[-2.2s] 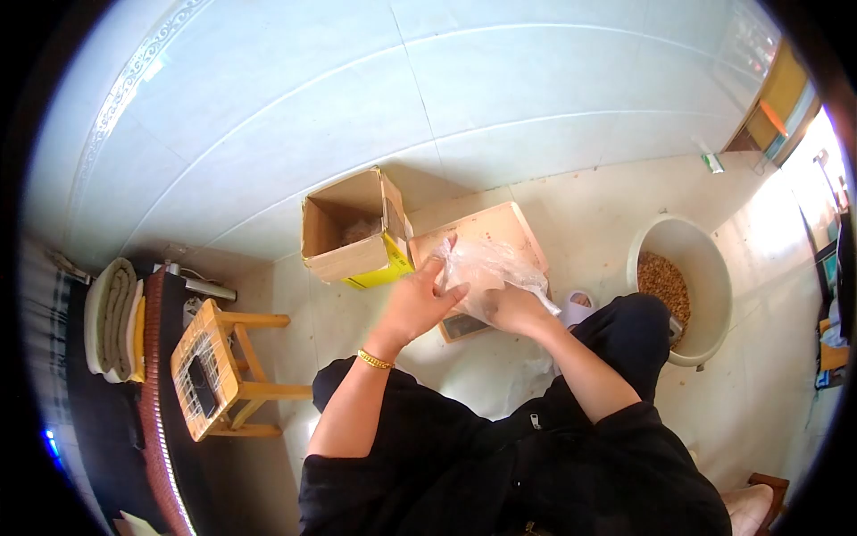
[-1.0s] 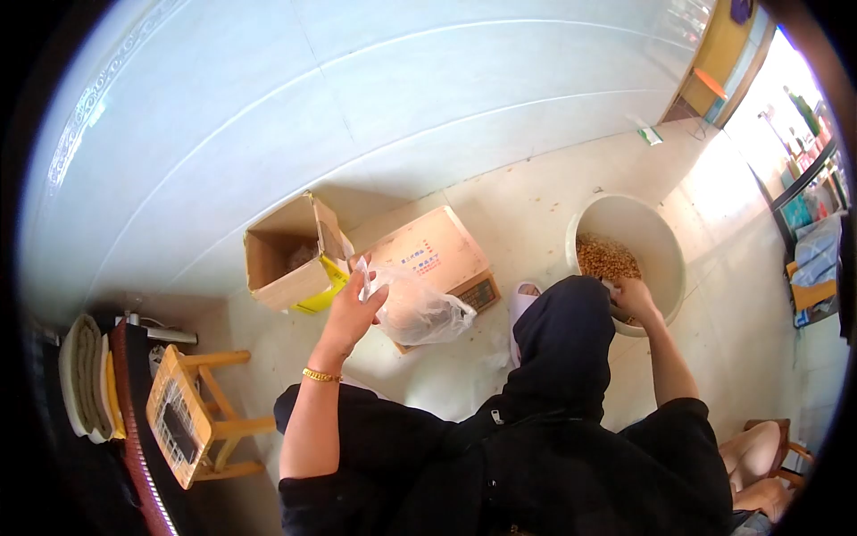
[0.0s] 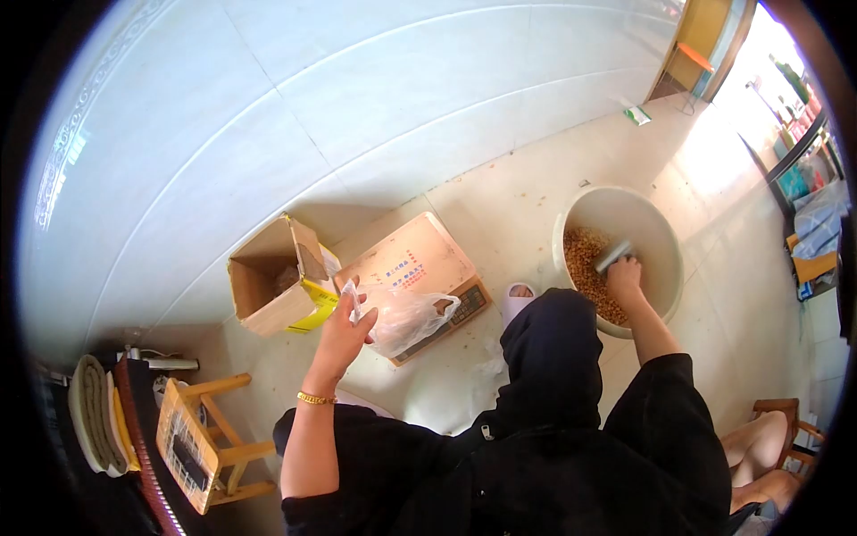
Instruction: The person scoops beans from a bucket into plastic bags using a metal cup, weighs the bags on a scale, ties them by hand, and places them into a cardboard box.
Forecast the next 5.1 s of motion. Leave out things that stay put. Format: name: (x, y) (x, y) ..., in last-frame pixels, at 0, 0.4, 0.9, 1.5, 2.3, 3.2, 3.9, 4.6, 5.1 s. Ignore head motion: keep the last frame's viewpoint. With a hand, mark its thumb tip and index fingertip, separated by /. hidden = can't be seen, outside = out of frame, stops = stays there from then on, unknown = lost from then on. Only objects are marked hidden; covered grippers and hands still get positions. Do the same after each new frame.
clear plastic bag: (404, 318) (411, 317) (411, 312) (411, 314) (410, 317) (383, 344) (382, 283) (385, 285) (389, 281)
metal cup with handle: (613, 257) (598, 276) (592, 284) (594, 280) (609, 275) (368, 328) (409, 272) (395, 253) (406, 238)
left hand: (374, 313)/(357, 283) (381, 309)/(362, 278) (381, 307)/(362, 276) (379, 309)/(363, 276) (383, 309)/(370, 279) (341, 296)/(344, 271) (367, 283)/(360, 279) (366, 272)/(373, 275) (367, 274)/(376, 277)
right hand: (612, 278)/(617, 273) (584, 297)/(600, 292) (583, 301)/(592, 299) (613, 281)/(611, 293) (626, 274)/(624, 290) (422, 292)/(439, 314) (406, 258)/(415, 256) (408, 275)/(409, 272) (409, 264)/(411, 264)

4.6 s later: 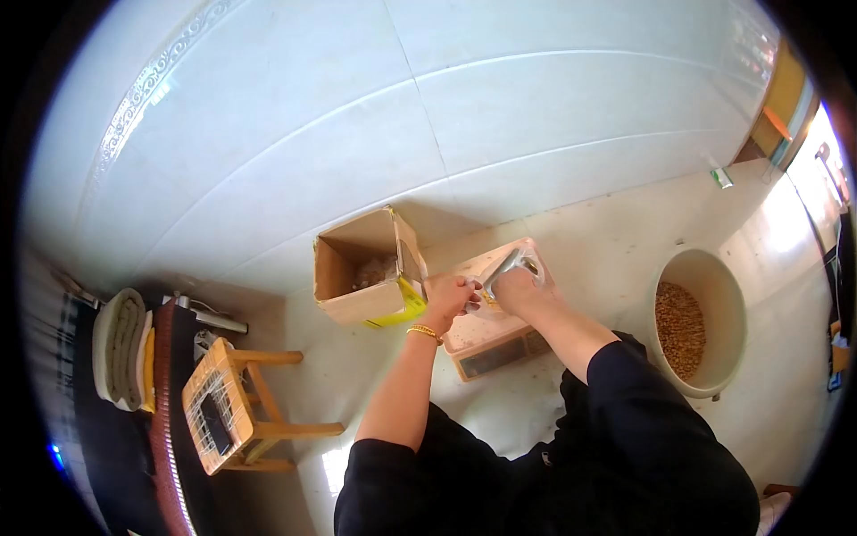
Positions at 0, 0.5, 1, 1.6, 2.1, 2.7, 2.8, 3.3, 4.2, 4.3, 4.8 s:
clear plastic bag: (490, 301) (495, 299) (500, 302) (504, 301) (511, 297) (510, 298) (509, 298) (511, 300) (501, 300) (499, 301) (483, 303)
metal cup with handle: (506, 272) (519, 260) (509, 274) (707, 269) (664, 338) (664, 334) (671, 335) (680, 335) (633, 239) (572, 237) (513, 296)
right hand: (510, 297)/(510, 294) (514, 286)/(515, 286) (513, 259)/(525, 264) (718, 275)/(717, 288) (665, 344)/(671, 340) (672, 335)/(671, 348) (685, 336)/(683, 350) (693, 337)/(690, 351) (667, 249)/(661, 266) (605, 238)/(604, 257) (517, 293)/(521, 296)

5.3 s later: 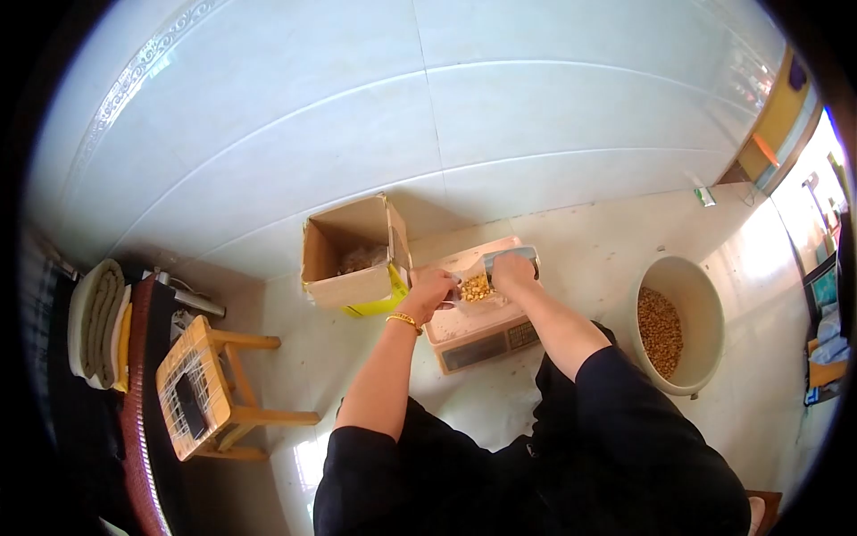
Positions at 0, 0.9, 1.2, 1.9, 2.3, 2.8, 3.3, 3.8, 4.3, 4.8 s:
metal cup with handle: (509, 264) (515, 257) (514, 258) (507, 255) (508, 252) (516, 247) (512, 249) (520, 247) (513, 247) (513, 247)
left hand: (457, 281)/(460, 283) (462, 278)/(466, 280) (462, 278)/(466, 280) (459, 273)/(461, 275) (479, 282)/(479, 271) (476, 292)/(458, 293) (467, 293)/(451, 295) stops
right hand: (499, 272)/(501, 272) (509, 270)/(511, 270) (504, 272)/(511, 273) (499, 272)/(506, 272) (502, 269)/(509, 269) (509, 265)/(516, 266) (504, 262)/(510, 263) (512, 259)/(516, 260) stops

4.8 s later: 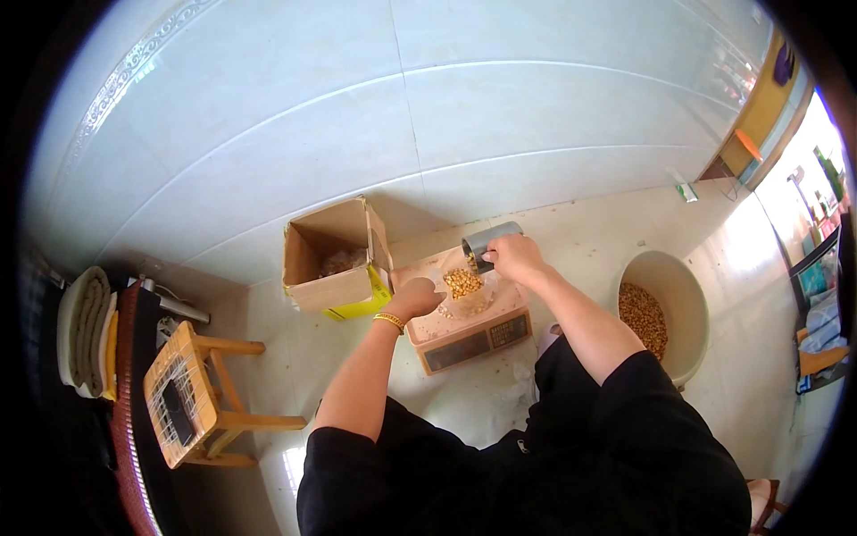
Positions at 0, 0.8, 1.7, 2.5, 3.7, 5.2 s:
metal cup with handle: (490, 245) (490, 246) (491, 245) (494, 248) (633, 338) (633, 326)
left hand: (446, 293)/(428, 296) (445, 293)/(428, 296) (443, 294)/(426, 297) (444, 295)/(428, 295) (445, 323)/(440, 305) (458, 370)/(461, 350)
right hand: (488, 254)/(493, 256) (488, 253)/(493, 254) (489, 253)/(494, 255) (482, 259)/(490, 260) (633, 347)/(635, 350) (470, 273)/(471, 270)

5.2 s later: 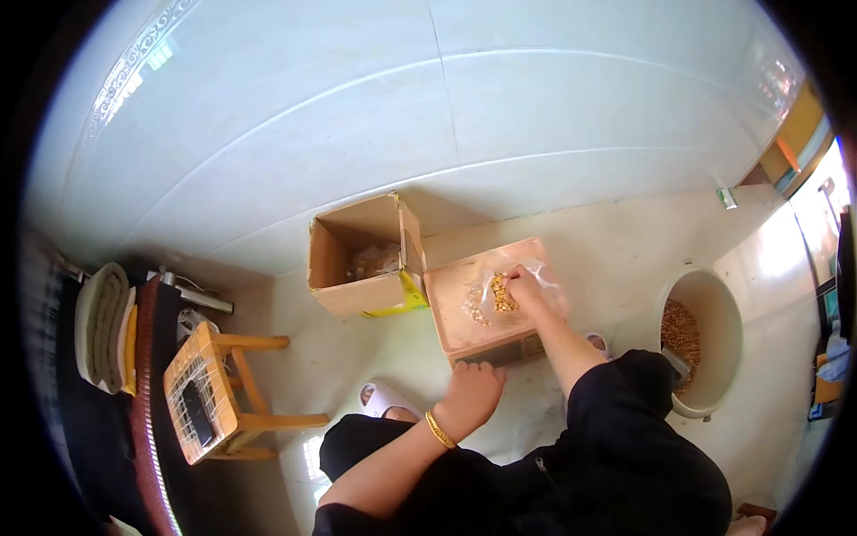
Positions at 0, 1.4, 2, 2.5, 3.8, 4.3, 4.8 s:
left hand: (493, 394)/(497, 373) (492, 392)/(491, 391) (503, 391)/(499, 382) (499, 388)/(504, 380) (491, 382)/(490, 382) stops
right hand: (509, 281)/(511, 278) (696, 309)/(691, 308) (533, 301)/(525, 291) (511, 295)/(506, 288) (616, 326)/(616, 342) (718, 318)/(716, 321) (662, 268)/(661, 271)

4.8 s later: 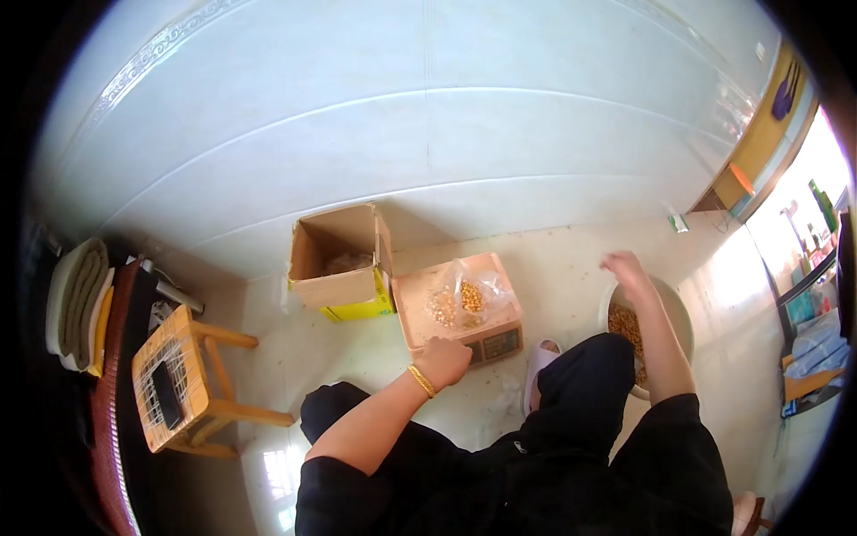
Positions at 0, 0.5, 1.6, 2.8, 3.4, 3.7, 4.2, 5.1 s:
clear plastic bag: (473, 292) (473, 292) (463, 294) (465, 298) (458, 304) (461, 305) (474, 306) (466, 306)
left hand: (457, 362)/(455, 363) (456, 364)/(452, 360) (467, 297)/(450, 286) (471, 282)/(472, 275) (455, 291)/(456, 290) (459, 295)/(457, 296) (465, 298)/(465, 283) (465, 301)/(464, 302)
right hand: (603, 261)/(602, 265) (489, 344)/(487, 341) (476, 294)/(481, 291) (459, 288)/(457, 286) (461, 284)/(458, 300) (463, 286)/(461, 301) (477, 284)/(477, 288) (478, 295)/(477, 290)

